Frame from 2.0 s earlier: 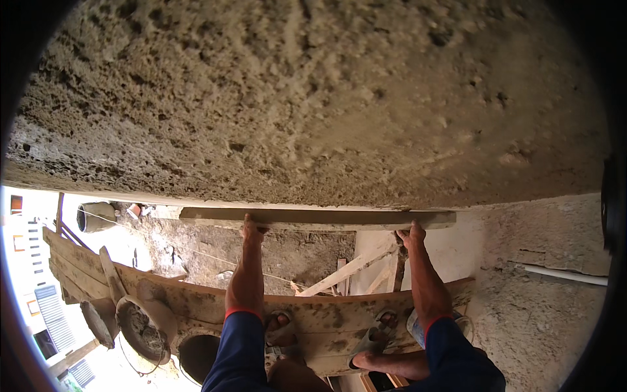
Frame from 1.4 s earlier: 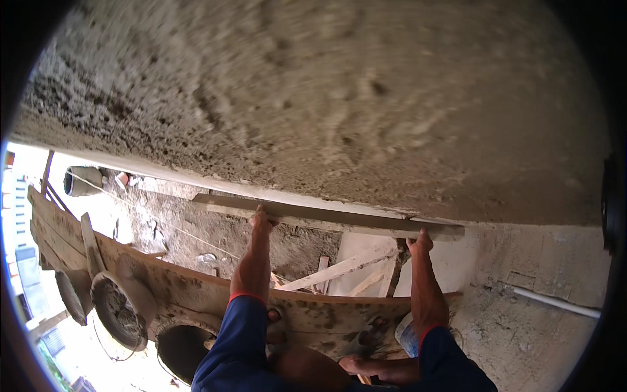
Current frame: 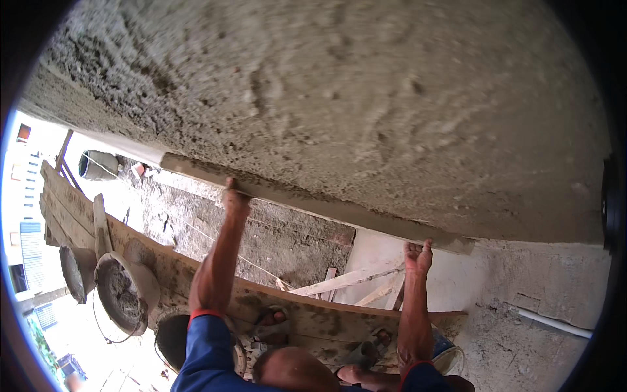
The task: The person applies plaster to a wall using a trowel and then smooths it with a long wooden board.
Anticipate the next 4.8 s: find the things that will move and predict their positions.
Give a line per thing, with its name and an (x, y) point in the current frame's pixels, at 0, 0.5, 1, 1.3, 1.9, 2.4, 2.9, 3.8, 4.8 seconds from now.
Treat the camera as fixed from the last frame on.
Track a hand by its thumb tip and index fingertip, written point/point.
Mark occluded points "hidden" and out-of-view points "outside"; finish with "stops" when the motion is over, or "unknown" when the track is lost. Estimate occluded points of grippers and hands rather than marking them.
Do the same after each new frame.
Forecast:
long wooden board: (318, 207) (339, 210) (334, 207) (347, 210) (319, 192) (366, 180) hidden hidden hidden
left hand: (229, 178)/(239, 174) (266, 186)/(266, 187) (209, 167)/(221, 168) (247, 177)/(265, 175) (183, 148)/(201, 145) (114, 112)/(141, 98) unknown
right hand: (431, 242)/(425, 235) (457, 247)/(450, 241) (446, 245)/(441, 239) (467, 250)/(461, 241) (470, 244)/(461, 233) (523, 256)/(514, 242) unknown

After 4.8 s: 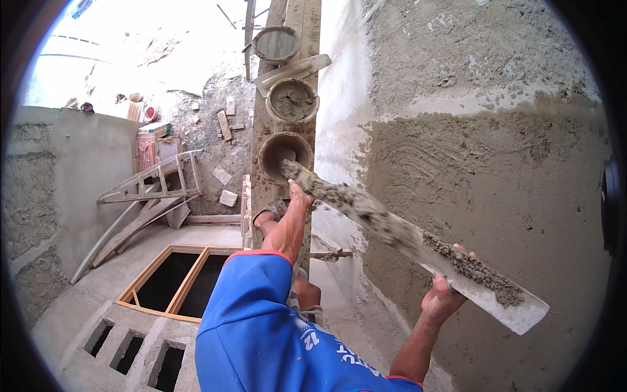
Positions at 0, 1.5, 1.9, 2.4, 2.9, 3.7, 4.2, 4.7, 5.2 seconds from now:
long wooden board: (387, 230) (369, 219) (373, 214) (409, 284) (358, 278) (339, 212) (346, 195) (360, 198) (362, 183)
left hand: (288, 178)/(305, 173) (454, 343)/(494, 248) (346, 210)/(345, 173) (324, 191)/(334, 197) (343, 204)/(334, 206) (344, 171)/(341, 173) (350, 156)/(346, 157) (372, 180)/(365, 179) (370, 142)/(366, 146)
right hand: (440, 280)/(474, 252) (381, 245)/(411, 217) (373, 245)/(410, 216) (482, 386)/(515, 360) (382, 375)/(382, 365) (342, 283)/(339, 278) (347, 260)/(344, 255) (358, 296)/(359, 288) (360, 266)/(360, 256)

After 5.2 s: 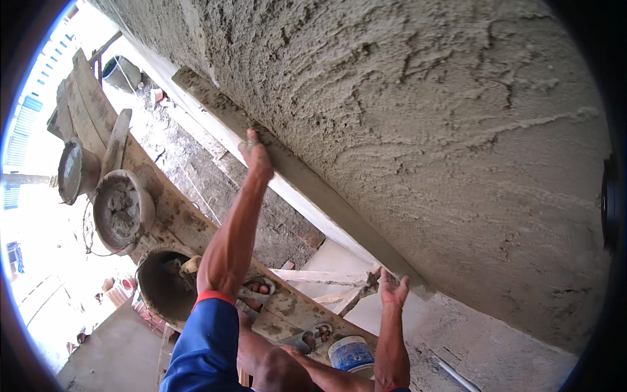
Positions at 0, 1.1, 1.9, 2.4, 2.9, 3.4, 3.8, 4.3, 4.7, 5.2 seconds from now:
long wooden board: (309, 188) (349, 188) (548, 185) outside hidden hidden hidden hidden hidden hidden
wooden-handled trowel: (188, 267) (188, 267) (188, 267) (188, 267) (188, 267) (188, 267) (188, 267) (188, 267) (188, 267) (181, 280)
left hand: (253, 130)/(258, 137) (320, 137)/(294, 147) unknown
right hand: (412, 278)/(401, 266) (462, 313)/(452, 301) (536, 361)/(534, 351) unknown

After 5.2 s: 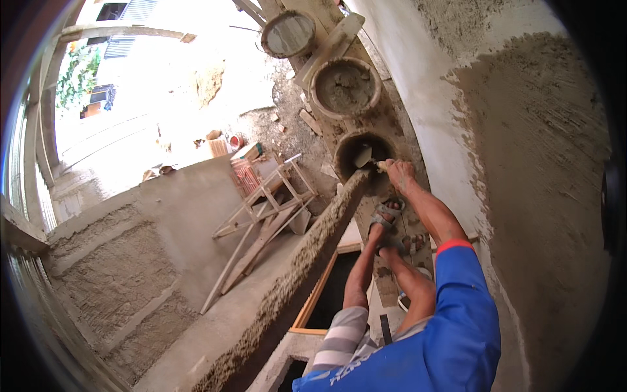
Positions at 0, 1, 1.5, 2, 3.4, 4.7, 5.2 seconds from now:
long wooden board: (313, 253) hidden outside (306, 301) hidden (493, 359) (453, 241)
wooden-handled trowel: (372, 161) outside (351, 330) (382, 179) hidden (387, 164) (387, 164)
right hand: (388, 168)/(389, 166) outside (414, 353)/(404, 332) (399, 195)/(398, 188) unknown

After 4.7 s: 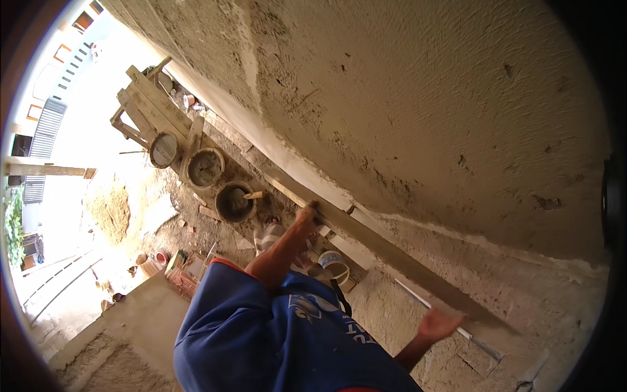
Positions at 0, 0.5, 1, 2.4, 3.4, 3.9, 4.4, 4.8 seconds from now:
long wooden board: (358, 235) (312, 213) (309, 186) (319, 163) (314, 153) (321, 147) (369, 136) (373, 166)
left hand: (315, 200)/(320, 203) (288, 185)/(286, 184) (288, 165)/(290, 165) (308, 149)/(303, 150) (291, 131)/(291, 133) (303, 127)/(294, 131) (364, 138)/(357, 137) (356, 163)/(351, 159)
right hand: (463, 317)/(467, 298) (375, 266)/(369, 264) (358, 226)/(354, 224) (393, 235)/(388, 228) (392, 224)/(384, 217) (405, 231)/(398, 223) (459, 266)/(455, 256) (477, 288)/(474, 278)

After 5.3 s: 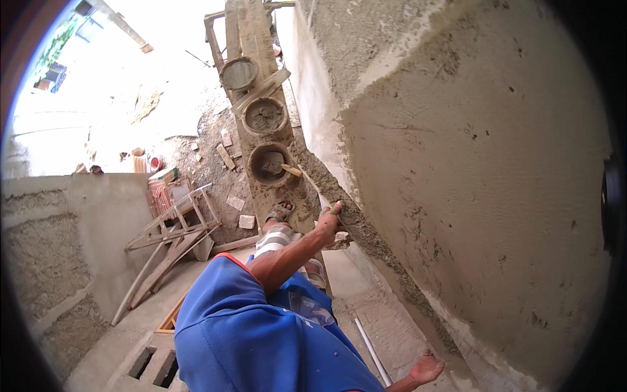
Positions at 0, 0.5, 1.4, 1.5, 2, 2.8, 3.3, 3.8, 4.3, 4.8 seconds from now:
long wooden board: (364, 235) (343, 222) (242, 177) (235, 175) (243, 158) (220, 166) (202, 179) (217, 183) (228, 187) (212, 165)
wooden-handled trowel: (284, 168) (284, 168) (284, 168) (284, 168) (284, 168) (288, 164) (262, 229) (260, 201) (278, 174) (267, 180)
left hand: (339, 202)/(344, 205) (285, 182)/(291, 187) (277, 230)/(205, 187) (241, 215)/(179, 172) (154, 213)/(124, 178) (161, 253)/(124, 214) (195, 262)/(144, 232) (183, 299)/(140, 273) (129, 272)/(107, 237) (112, 238)/(99, 197)
right hand: (442, 365)/(450, 348) (408, 277)/(434, 264) (237, 216)/(255, 181) (237, 220)/(249, 188) (300, 178)/(305, 170) (302, 181)/(301, 184) (320, 273)/(302, 242) (296, 227)/(285, 208) (288, 184)/(286, 180) (284, 193)/(280, 183)

